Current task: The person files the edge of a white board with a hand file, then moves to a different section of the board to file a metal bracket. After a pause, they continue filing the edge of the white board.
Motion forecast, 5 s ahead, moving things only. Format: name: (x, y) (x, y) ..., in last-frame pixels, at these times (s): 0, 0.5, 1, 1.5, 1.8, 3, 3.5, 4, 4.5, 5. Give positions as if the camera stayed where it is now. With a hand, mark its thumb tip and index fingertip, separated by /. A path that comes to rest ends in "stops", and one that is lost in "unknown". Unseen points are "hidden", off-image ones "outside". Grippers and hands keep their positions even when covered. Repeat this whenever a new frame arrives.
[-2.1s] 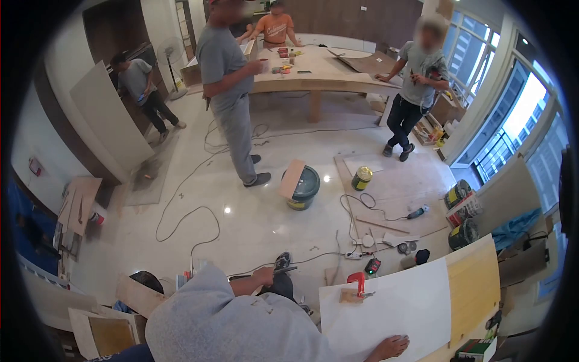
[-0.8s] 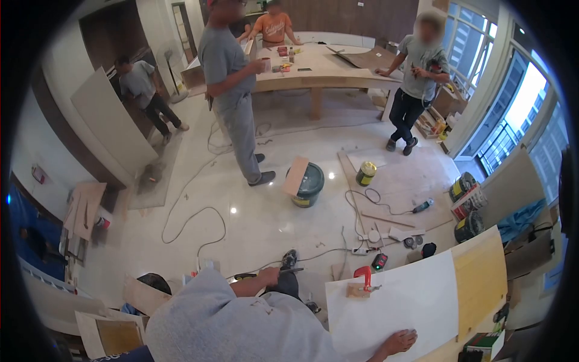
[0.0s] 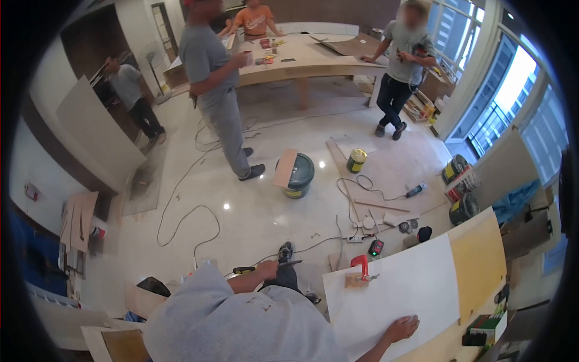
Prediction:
hand file with black and yellow handle: (270, 266) (287, 247) (314, 230) (310, 220) (334, 256) (328, 292) (328, 285) (328, 280) stops
left hand: (273, 275)/(275, 268) (293, 251)/(291, 249) (320, 233)/(321, 226) (303, 209)/(308, 208) (325, 237)/(333, 238) (313, 260)/(317, 262) (319, 262)/(323, 268) (321, 265)/(326, 271) stops
right hand: (409, 317)/(417, 317) (410, 319)/(417, 318) (411, 321)/(410, 324) (444, 328)/(439, 325) (371, 320)/(377, 314) (330, 310)/(337, 297) (330, 298)/(334, 282) (331, 287)/(334, 276) (331, 281)/(335, 272) (334, 277)/(336, 267)

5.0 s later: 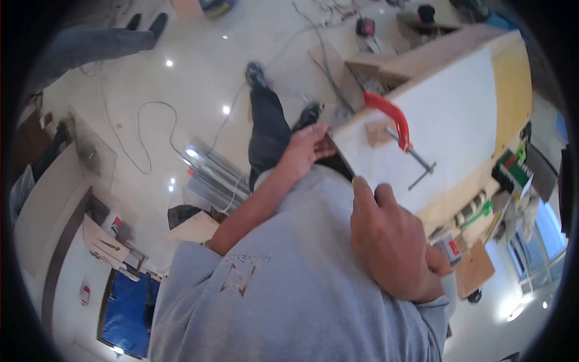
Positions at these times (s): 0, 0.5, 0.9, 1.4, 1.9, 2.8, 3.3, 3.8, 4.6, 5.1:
hand file with black and yellow handle: (348, 167) (355, 168) (355, 172) (355, 175) (355, 177) (354, 170) (358, 175) (355, 179) (353, 179) (349, 175)
right hand: (369, 217)/(367, 187) (373, 224)/(376, 211) (377, 235)/(379, 217) (377, 235)/(375, 215) (375, 240)/(377, 219) (372, 236)/(374, 220) (374, 237)/(374, 218) (371, 234)/(370, 214) (369, 226)/(362, 194) (358, 214)/(355, 187)

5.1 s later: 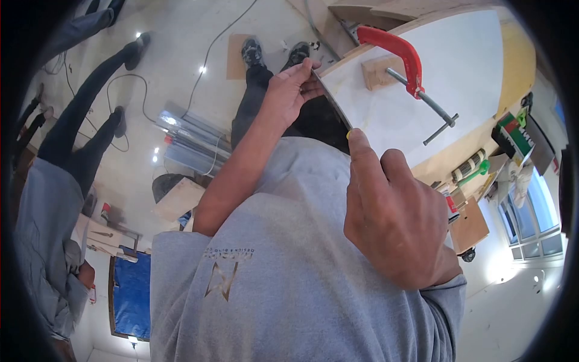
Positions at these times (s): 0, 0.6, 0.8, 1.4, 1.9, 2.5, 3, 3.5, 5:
hand file with black and yellow handle: (346, 123) (325, 95) (337, 109) (348, 122) (347, 121) (327, 96) (347, 122) (347, 124) (344, 111)
left hand: (307, 59)/(320, 66) (286, 44)/(298, 48) (288, 52)/(301, 55) (302, 60)/(312, 62) (304, 60)/(314, 62) (291, 43)/(302, 46) (304, 58)/(315, 60) stops
right hand: (364, 176)/(359, 139) (346, 149)/(341, 104) (363, 173)/(358, 123) (372, 181)/(363, 133) (376, 190)/(366, 138) (347, 152)/(341, 109) (367, 185)/(363, 135) (369, 187)/(360, 140) (350, 153)/(342, 124)

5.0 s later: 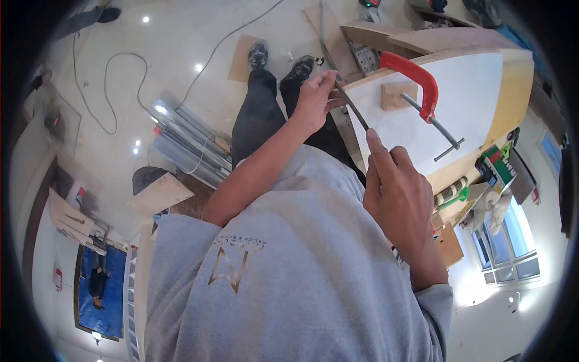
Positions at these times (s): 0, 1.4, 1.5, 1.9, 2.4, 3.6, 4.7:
right hand: (374, 161)/(370, 134) (378, 172)/(378, 150) (374, 161)/(373, 142) (377, 152)/(374, 134) (379, 148)/(374, 132) (372, 154)/(367, 136) (370, 165)/(365, 140)

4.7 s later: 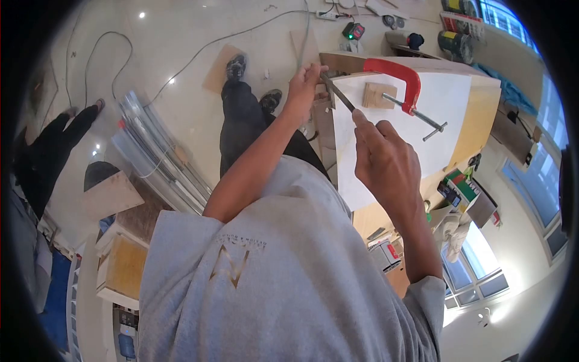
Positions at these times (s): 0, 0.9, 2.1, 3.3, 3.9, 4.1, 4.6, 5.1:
hand file with black and yellow handle: (350, 107) (354, 109) (289, 172) (217, 164) (319, 221) (371, 223) (400, 213) (397, 207)
left hand: (315, 68)/(320, 72) (316, 71)/(320, 73) (212, 109)/(211, 100) (148, 110)/(161, 89) (176, 95)/(201, 78) (151, 132)/(155, 114) (202, 187)/(198, 168) (258, 241)/(267, 226)
right hand: (361, 141)/(357, 116) (365, 141)/(360, 121) (315, 216)/(320, 185) (219, 194)/(226, 183) (298, 230)/(293, 229) (349, 228)/(342, 228) (390, 216)/(387, 218) (377, 216)/(387, 218)

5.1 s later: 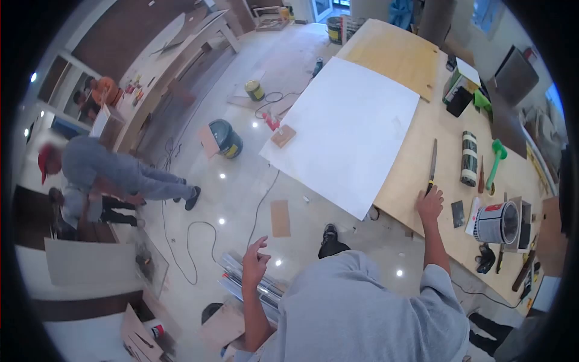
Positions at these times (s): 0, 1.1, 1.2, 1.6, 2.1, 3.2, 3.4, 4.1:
left hand: (269, 256)/(264, 238) outside unknown
right hand: (419, 195)/(434, 187) (406, 206)/(408, 186) (393, 195)/(392, 178) (359, 201)/(357, 168) (361, 195)/(359, 157) (362, 181)/(368, 144) (362, 183)/(369, 144) (141, 343)/(115, 315)

